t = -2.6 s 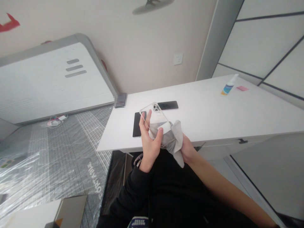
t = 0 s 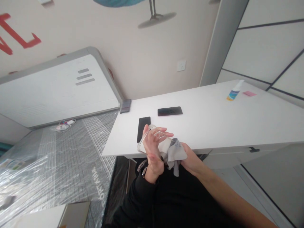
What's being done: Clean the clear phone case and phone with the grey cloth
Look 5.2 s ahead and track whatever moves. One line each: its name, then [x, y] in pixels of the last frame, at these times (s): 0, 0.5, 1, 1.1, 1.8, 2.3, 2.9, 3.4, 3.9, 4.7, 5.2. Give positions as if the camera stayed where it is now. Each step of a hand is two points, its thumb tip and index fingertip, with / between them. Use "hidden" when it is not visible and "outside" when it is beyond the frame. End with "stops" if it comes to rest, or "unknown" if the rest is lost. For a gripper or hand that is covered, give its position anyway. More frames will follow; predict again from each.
clear phone case: [154, 141] [164, 139] [162, 139] [162, 134] [162, 132] [161, 131] [154, 126] [166, 132] [165, 127] [167, 131] [163, 126]
grey cloth: [173, 153] [175, 141] [168, 139] [164, 149] [176, 129] [166, 140] [160, 151] [164, 145] [166, 157] [171, 140] [166, 155]
left hand: [146, 155]/[146, 126] [156, 135]/[164, 121] [156, 127]/[169, 120] [154, 127]/[166, 119] [171, 135]/[179, 127] [154, 127]/[167, 120] [145, 119]/[154, 108] [154, 122]/[163, 115] [158, 120]/[164, 112] [158, 120]/[166, 115] [155, 118]/[163, 112]
right hand: [164, 149]/[165, 149] [169, 150]/[173, 125] [161, 158]/[159, 131] [159, 163]/[157, 134] [171, 137]/[167, 124] [165, 154]/[162, 127] [151, 177]/[156, 136] [153, 174]/[160, 130] [158, 178]/[161, 133] [163, 166]/[163, 127] [164, 181]/[160, 134]

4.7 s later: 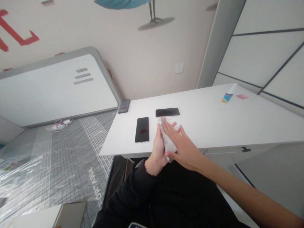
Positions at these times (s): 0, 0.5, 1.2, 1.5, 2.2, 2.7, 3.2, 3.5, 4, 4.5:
clear phone case: [165, 132] [160, 126] [156, 124] [166, 132] [151, 120] [149, 120] [159, 128] [160, 132] [152, 128] [152, 128]
grey cloth: [168, 141] [163, 155] [160, 147] [168, 141] [176, 144] [172, 146] [192, 121] [171, 103] [168, 111] [177, 151]
pink-backed phone: [168, 112] [168, 112] [168, 112] [168, 112] [168, 112] [168, 112] [168, 112] [168, 112] [166, 112] [175, 132]
left hand: [156, 121]/[164, 116] [153, 119]/[161, 113] [145, 114]/[154, 108] [156, 122]/[166, 115] [135, 114]/[140, 105] [156, 117]/[142, 104] [159, 122]/[154, 111] [160, 127]/[161, 120] [162, 132]/[163, 122] [168, 127]/[159, 119]
right hand: [160, 165]/[160, 127] [161, 179]/[158, 134] [158, 178]/[155, 137] [157, 159]/[160, 124] [184, 135]/[171, 127] [174, 137]/[167, 133] [188, 118]/[188, 114] [169, 108]/[168, 106] [166, 116]/[165, 109] [176, 123]/[167, 126]

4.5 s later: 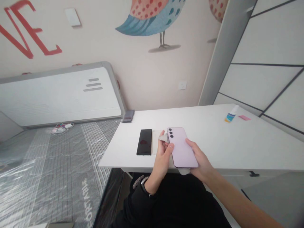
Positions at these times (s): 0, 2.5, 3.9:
grey cloth: [183, 169] [171, 144] [186, 144]
pink-backed phone: [182, 148] [171, 152] [179, 147]
left hand: [174, 142]/[164, 132] [167, 143]/[176, 136] [174, 146]/[170, 136]
right hand: [182, 139]/[173, 140] [165, 152]/[164, 132] [183, 135]/[178, 135]

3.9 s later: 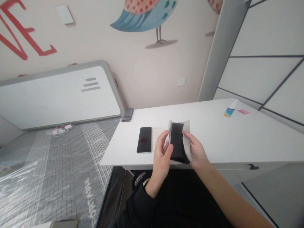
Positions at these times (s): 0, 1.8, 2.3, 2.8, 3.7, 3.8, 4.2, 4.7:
grey cloth: [185, 139] [177, 143] [173, 149] [179, 144] [174, 143] [177, 146] stops
pink-backed phone: [178, 142] [170, 150] hidden hidden [174, 152] [173, 151] stops
left hand: [173, 142]/[169, 132] [158, 137]/[174, 133] unknown
right hand: [182, 131]/[177, 131] [164, 151]/[163, 131] [164, 152]/[157, 134] [163, 150]/[158, 129] [172, 141]/[168, 125] [167, 147]/[166, 129] [161, 156]/[163, 132] [167, 153]/[163, 133]

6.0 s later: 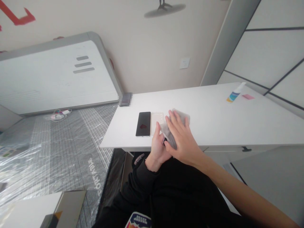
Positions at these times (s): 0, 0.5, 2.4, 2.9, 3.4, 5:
grey cloth: [174, 128] [174, 129] [172, 134] [174, 129] [180, 124] [183, 137]
pink-backed phone: [170, 135] [170, 135] [175, 125] [171, 136] [176, 135] [176, 123]
left hand: [159, 122]/[175, 116] [159, 122]/[177, 117] [156, 123]/[167, 117] [157, 121]/[174, 119] [162, 121]/[178, 120] [173, 127]/[175, 119]
right hand: [167, 140]/[163, 117] [166, 141]/[164, 116] [165, 143]/[157, 124] [166, 135]/[164, 116] [167, 128]/[166, 113] [181, 122]/[171, 128]

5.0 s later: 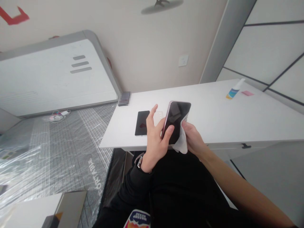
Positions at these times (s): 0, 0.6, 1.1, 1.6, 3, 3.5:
grey cloth: [182, 136] [176, 151] [174, 147] [180, 149] [180, 145] [180, 153]
pink-backed phone: [175, 122] [164, 135] [155, 135] [159, 142] [164, 159] [156, 150]
left hand: [172, 126]/[173, 118] [165, 116]/[173, 113] [141, 133]/[139, 117] [160, 141]/[146, 130] unknown
right hand: [179, 121]/[170, 127] [169, 144]/[172, 148] [172, 139]/[168, 137] [176, 135]/[169, 134] [181, 131]/[172, 136] [179, 135]/[168, 138]

